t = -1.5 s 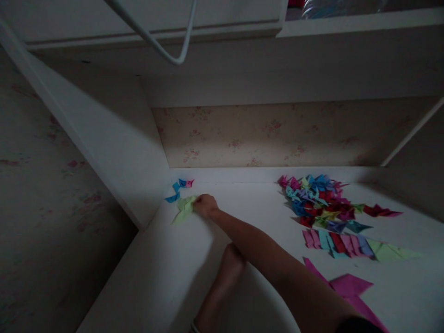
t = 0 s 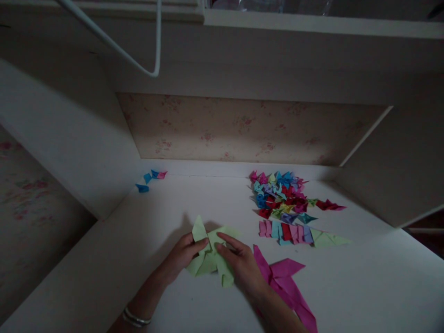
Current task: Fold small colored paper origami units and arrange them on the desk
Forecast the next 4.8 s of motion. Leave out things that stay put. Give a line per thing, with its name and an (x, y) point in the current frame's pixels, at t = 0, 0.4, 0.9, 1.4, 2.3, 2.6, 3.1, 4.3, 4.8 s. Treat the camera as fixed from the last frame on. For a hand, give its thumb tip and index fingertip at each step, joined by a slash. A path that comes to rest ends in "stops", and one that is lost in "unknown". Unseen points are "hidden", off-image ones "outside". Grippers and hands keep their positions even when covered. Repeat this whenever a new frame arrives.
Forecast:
large light green origami piece: (212, 253) (214, 249) (215, 249) (227, 245) (308, 299) (307, 288) stops
small blue origami boat: (142, 188) (142, 188) (142, 188) (142, 188) (142, 188) (142, 188) (142, 188) hidden (193, 201)
left hand: (210, 240)/(213, 239) (208, 238)/(214, 236) (208, 238)/(213, 235) (202, 227)/(209, 235) (206, 236)/(208, 239) stops

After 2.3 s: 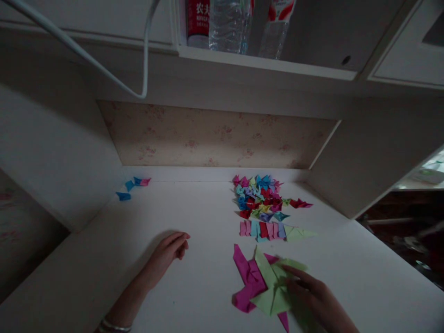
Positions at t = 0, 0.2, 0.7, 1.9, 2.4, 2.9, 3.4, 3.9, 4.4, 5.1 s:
large light green origami piece: (279, 287) (279, 277) stops
small blue origami boat: (123, 196) (123, 196) (123, 196) hidden (177, 206) (195, 229) (193, 225) (193, 222) (195, 229) (210, 243)
right hand: (287, 281)/(279, 267) (295, 275)/(289, 262) (216, 257)/(213, 257) (191, 232)/(185, 233) (195, 225)/(191, 226) (200, 222)/(196, 226) (201, 221)/(197, 225) (202, 220)/(198, 225) (201, 229)/(202, 235) (217, 243)/(215, 248)

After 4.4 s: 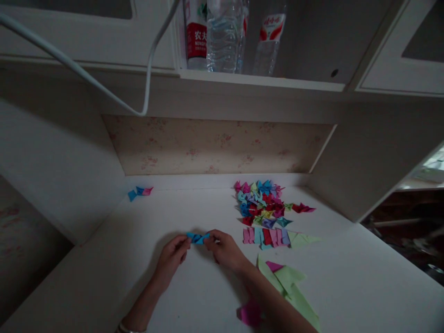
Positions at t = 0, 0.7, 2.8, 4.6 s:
small blue origami boat: (198, 239) (214, 252) (289, 214) (290, 215)
left hand: (191, 241)/(191, 246) (207, 253)/(205, 260) (204, 249)/(204, 255) unknown
right hand: (204, 238)/(205, 244) (221, 253)/(219, 258) (297, 206)/(297, 207) (187, 253)/(182, 256)

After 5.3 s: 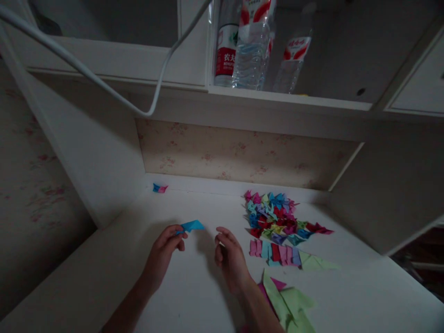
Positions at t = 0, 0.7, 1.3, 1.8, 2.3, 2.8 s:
small blue origami boat: (191, 227) (234, 254) (239, 257) stops
left hand: (182, 234)/(183, 231) (223, 252)/(224, 252) (224, 256)/(223, 260) (222, 254)/(222, 257) (226, 258)/(224, 264) (224, 258)/(221, 268)
right hand: (219, 235)/(216, 230) (241, 258)/(237, 258) (246, 255)/(241, 257) (241, 259)/(237, 261) (240, 260)/(236, 265) (238, 261)/(236, 267)

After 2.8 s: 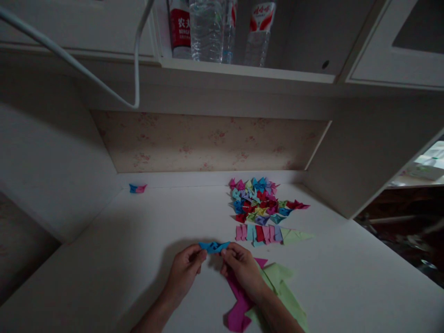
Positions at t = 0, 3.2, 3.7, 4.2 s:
small blue origami boat: (214, 247) (293, 220) (292, 219) (289, 220)
left hand: (207, 250)/(206, 259) (288, 221)/(287, 217) (287, 218)/(286, 216) (257, 228)/(262, 230)

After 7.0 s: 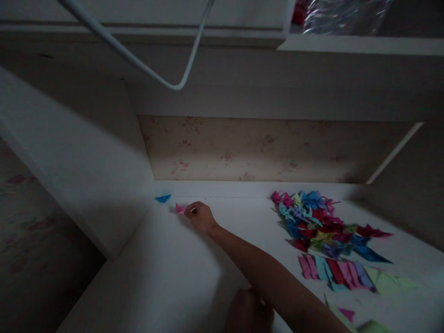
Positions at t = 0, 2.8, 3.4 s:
small blue origami boat: (163, 198) hidden (429, 272)
small pink origami boat: (181, 209) (399, 243) hidden
right hand: (188, 212)/(187, 212) outside outside

